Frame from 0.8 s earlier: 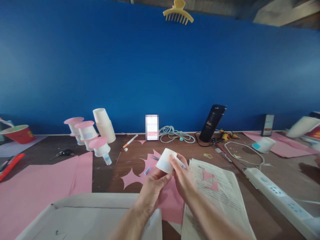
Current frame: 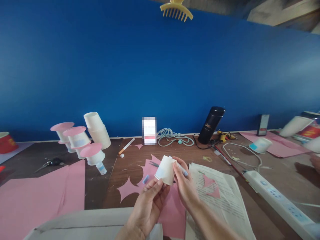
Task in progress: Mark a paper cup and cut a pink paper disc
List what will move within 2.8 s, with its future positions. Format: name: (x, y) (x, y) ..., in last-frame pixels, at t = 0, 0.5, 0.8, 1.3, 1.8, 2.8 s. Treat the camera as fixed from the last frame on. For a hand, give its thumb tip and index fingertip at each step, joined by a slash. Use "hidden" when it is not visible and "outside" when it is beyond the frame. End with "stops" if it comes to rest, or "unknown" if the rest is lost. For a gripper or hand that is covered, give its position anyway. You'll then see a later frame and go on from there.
white paper cup: (166, 170) (163, 173) (162, 173) (162, 173) (168, 174) (154, 174)
white marker with blue end: (180, 167) (178, 169) (176, 169) (176, 168) (181, 165) (187, 176)
left hand: (162, 181)/(162, 179) (163, 181)/(166, 173) (157, 176)/(160, 167) (147, 171)/(160, 166) (159, 178)/(166, 167) (146, 170)/(153, 166)
right hand: (175, 164)/(172, 159) (172, 166)/(172, 161) (171, 166)/(170, 160) (172, 168)/(170, 159) (180, 162)/(173, 157) (179, 172)/(177, 162)

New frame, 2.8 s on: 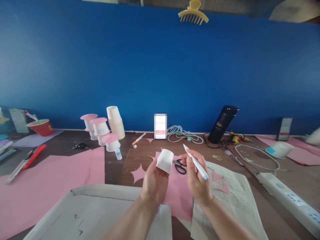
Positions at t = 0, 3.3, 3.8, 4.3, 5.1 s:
white marker with blue end: (197, 163) (188, 168) (187, 169) (186, 169) (190, 167)
right hand: (188, 160)/(187, 151) (180, 166)/(177, 159) (179, 166)/(175, 160) (177, 167)/(174, 161) (181, 164)/(179, 159)

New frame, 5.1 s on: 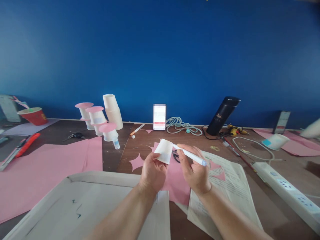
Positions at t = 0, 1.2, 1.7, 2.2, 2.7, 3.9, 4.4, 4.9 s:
right hand: (181, 152)/(179, 147) (179, 153)/(177, 148) (179, 153)/(177, 147) (179, 153)/(177, 148) (179, 153)/(177, 148) (175, 151)/(174, 142) (176, 150)/(180, 139) (180, 155)/(178, 147)

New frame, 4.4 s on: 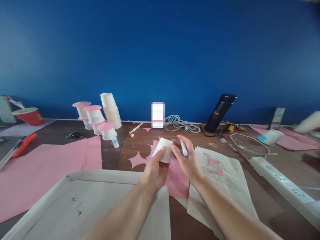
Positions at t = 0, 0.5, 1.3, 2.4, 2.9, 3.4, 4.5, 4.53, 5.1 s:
white marker with blue end: (183, 147) (190, 153) (187, 152) (186, 151) (186, 151) (186, 152) (183, 154) (183, 154) (190, 155)
right hand: (175, 146)/(178, 136) (178, 151)/(176, 143) (176, 150)/(173, 144) (176, 150)/(173, 144) (176, 150)/(173, 145) (176, 150)/(173, 145) (173, 153)/(170, 148) (173, 153)/(170, 148) (176, 153)/(173, 147)

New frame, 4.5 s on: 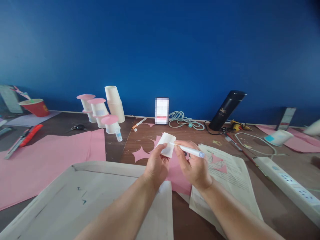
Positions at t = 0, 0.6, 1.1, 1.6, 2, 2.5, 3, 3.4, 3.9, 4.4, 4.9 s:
white marker with blue end: (189, 149) (196, 151) (190, 151) (188, 150) (188, 150) (188, 150) (197, 147) (196, 147) stops
left hand: (167, 143)/(167, 139) (168, 143)/(167, 139) (170, 144)/(170, 140) (170, 145)/(171, 142) (169, 144)/(170, 140) (167, 143)/(168, 140) (169, 144)/(169, 137) (170, 144)/(170, 138) (171, 144)/(171, 137) (173, 145)/(174, 142) (172, 146)/(172, 143)
right hand: (178, 149)/(175, 144) (181, 149)/(178, 142) (178, 149)/(175, 143) (177, 148)/(173, 143) (177, 148)/(174, 144) (178, 149)/(175, 144) (184, 145)/(182, 140) (184, 145)/(182, 140) (185, 145)/(183, 139) (183, 145)/(181, 140) (183, 145)/(180, 141)

